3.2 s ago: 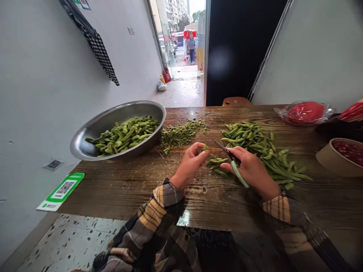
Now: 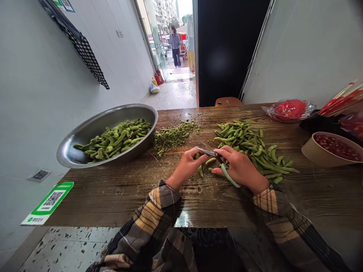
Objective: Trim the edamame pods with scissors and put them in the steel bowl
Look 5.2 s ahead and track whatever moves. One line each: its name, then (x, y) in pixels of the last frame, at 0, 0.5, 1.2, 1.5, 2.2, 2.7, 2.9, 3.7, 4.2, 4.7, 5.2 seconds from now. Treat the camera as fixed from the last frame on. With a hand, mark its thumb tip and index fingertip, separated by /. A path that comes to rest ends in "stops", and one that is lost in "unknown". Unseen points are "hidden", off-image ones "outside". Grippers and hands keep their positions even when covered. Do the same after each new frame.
green edamame pod: (201, 170) (201, 170) (201, 170) (201, 170) (201, 169) (199, 156) (198, 153) (199, 156) (198, 155) (196, 145) (202, 150)
left hand: (209, 156)/(210, 156) (207, 155)/(205, 155) (199, 148)/(195, 148) (201, 151)/(198, 149) (203, 164)/(199, 162) (204, 156)/(200, 156) (206, 155)/(203, 155) (210, 158)/(208, 157) (207, 155)/(204, 156) (194, 145)/(190, 146) (201, 150)/(200, 149)
right hand: (213, 171)/(212, 153) (214, 165)/(215, 153) (213, 167)/(215, 150) (213, 166)/(215, 153) (216, 161)/(216, 151) (214, 164)/(215, 152) (213, 169)/(213, 153) (212, 172)/(211, 158) (213, 169)/(213, 158) (213, 167)/(215, 151) (213, 166)/(215, 154)

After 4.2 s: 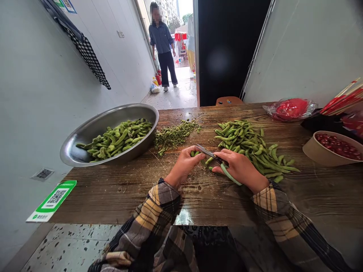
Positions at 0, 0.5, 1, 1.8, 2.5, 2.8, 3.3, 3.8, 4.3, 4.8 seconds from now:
scissors with mint green handles: (219, 161) (223, 159) (223, 159) (226, 155) (224, 158) (224, 158) (220, 161) (223, 157) (224, 159) (229, 151)
green edamame pod: (198, 153) (196, 144) (202, 148) hidden hidden hidden hidden hidden hidden hidden
green edamame pod: (209, 162) (209, 162) (209, 162) (210, 160) (204, 146) (206, 150) (198, 154) (197, 145) (202, 148) (194, 146)
left hand: (207, 154)/(204, 155) (194, 144)/(191, 145) (201, 149)/(200, 148) (209, 164)/(206, 163) (205, 152)/(201, 153) (208, 155)/(204, 155) (209, 155)/(207, 158) (193, 143)/(191, 146) (199, 147)/(196, 149) (190, 142)/(189, 147)
right hand: (214, 168)/(213, 157) (213, 166)/(215, 150) (213, 165)/(215, 153) (217, 158)/(218, 149) (214, 164)/(216, 148) (214, 165)/(215, 149) (213, 168)/(213, 158) (214, 165)/(216, 150) (214, 165)/(215, 153) (220, 154)/(221, 144)

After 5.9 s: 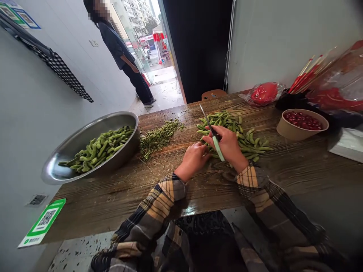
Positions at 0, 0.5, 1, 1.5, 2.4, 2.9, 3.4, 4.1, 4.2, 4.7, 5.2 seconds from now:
scissors with mint green handles: (213, 135) (205, 147) (199, 154) (201, 153) (201, 152) (201, 154) (207, 145) (203, 153) stops
green edamame pod: hidden (184, 148) (180, 151) (177, 151) (179, 147) (181, 146) hidden hidden hidden hidden hidden
green edamame pod: (198, 165) (198, 165) (198, 165) (198, 165) (198, 165) (198, 165) (199, 163) (179, 149) (180, 151) (178, 153) (177, 144)
left hand: (210, 156)/(208, 156) (186, 148)/(186, 149) (188, 151)/(189, 152) (184, 150)/(184, 150) (178, 148)/(178, 146) (177, 146)/(177, 145) (201, 166)/(202, 164) (186, 150)/(186, 148) (187, 152)/(188, 149) (188, 153)/(187, 152) (175, 145)/(174, 146)
right hand: (203, 136)/(204, 131) (197, 153)/(197, 140) (195, 164)/(192, 149) (195, 160)/(195, 148) (194, 160)/(194, 147) (195, 161)/(196, 150) (199, 148)/(201, 138) (196, 162)/(195, 148) (196, 164)/(194, 150) (196, 163)/(196, 153) (195, 162)/(195, 147)

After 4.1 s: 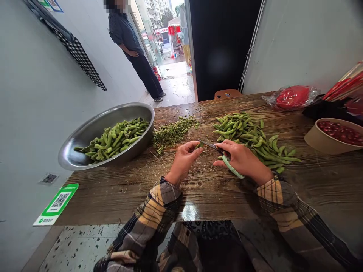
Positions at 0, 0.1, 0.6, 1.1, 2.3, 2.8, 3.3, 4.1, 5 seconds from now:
scissors with mint green handles: (222, 154) (221, 155) (220, 156) (220, 153) (224, 148) (222, 152) (218, 156) (225, 152) (238, 136)
left hand: (205, 149)/(204, 146) (206, 151)/(206, 148) (206, 153)/(205, 151) (194, 143)/(191, 142) (212, 166)/(203, 166) (203, 150)/(203, 150) (207, 150)/(207, 151) (203, 149)/(205, 151) (223, 157)/(221, 156)
right hand: (214, 163)/(213, 148) (213, 165)/(212, 150) (214, 164)/(213, 153) (212, 162)/(213, 147) (216, 152)/(218, 141) (214, 159)/(214, 145) (211, 166)/(209, 149) (217, 157)/(216, 145) (227, 138)/(228, 128)

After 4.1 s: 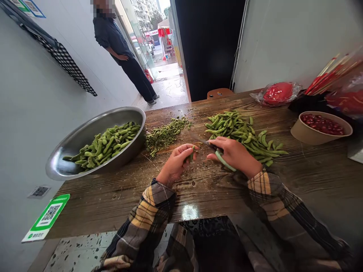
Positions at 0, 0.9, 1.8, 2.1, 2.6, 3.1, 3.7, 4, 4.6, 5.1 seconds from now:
scissors with mint green handles: (216, 151) (227, 135) (215, 153) (215, 153) (216, 150) (213, 153) (213, 152) (219, 147) (247, 126) (239, 128)
green edamame pod: hidden (212, 151) (194, 150) (193, 148) (184, 141) (188, 141) (191, 141) (190, 144) hidden hidden
small bunch of edamame pods: hidden hidden hidden hidden hidden hidden hidden hidden (221, 141) (215, 149)
left hand: (195, 150)/(197, 151) (215, 156)/(213, 155) (202, 150)/(202, 149) (198, 149)/(198, 149) (190, 143)/(186, 144) (189, 144)/(187, 143) (192, 144)/(191, 143) (187, 143)/(187, 142) (225, 142)/(223, 140) (212, 152)/(212, 149)
right hand: (209, 157)/(207, 145) (217, 138)/(217, 128) (207, 162)/(205, 147) (207, 161)/(206, 150) (208, 158)/(208, 144) (204, 162)/(204, 146) (203, 161)/(204, 147) (209, 151)/(209, 139) (235, 124)/(236, 116) (229, 128)/(229, 119)

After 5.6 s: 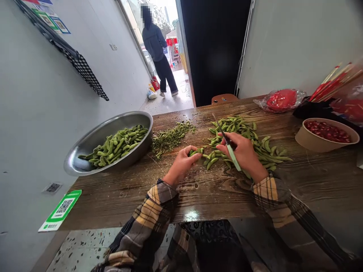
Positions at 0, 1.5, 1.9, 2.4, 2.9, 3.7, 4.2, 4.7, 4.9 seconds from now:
scissors with mint green handles: (228, 144) (212, 157) (214, 157) (212, 157) (212, 158) (215, 155) stops
green edamame pod: (196, 152) (192, 155) (191, 152) (181, 147) (190, 150) hidden hidden hidden hidden
green edamame pod: hidden hidden hidden hidden hidden (200, 154) (197, 149) (195, 150) (192, 156)
left hand: (203, 154)/(200, 154) (203, 157)/(202, 154) (199, 153)/(196, 152) (189, 147)/(186, 148) (188, 147)/(186, 149) (197, 160)/(199, 157) (197, 155)/(195, 156) (199, 154)/(199, 153) (199, 153)/(200, 153)
right hand: (217, 146)/(217, 136) (206, 169)/(204, 153) (208, 163)/(207, 152) (206, 167)/(206, 151) (205, 164)/(205, 153) (208, 159)/(208, 149) (208, 161)/(209, 147) (208, 163)/(207, 149) (208, 164)/(207, 152)

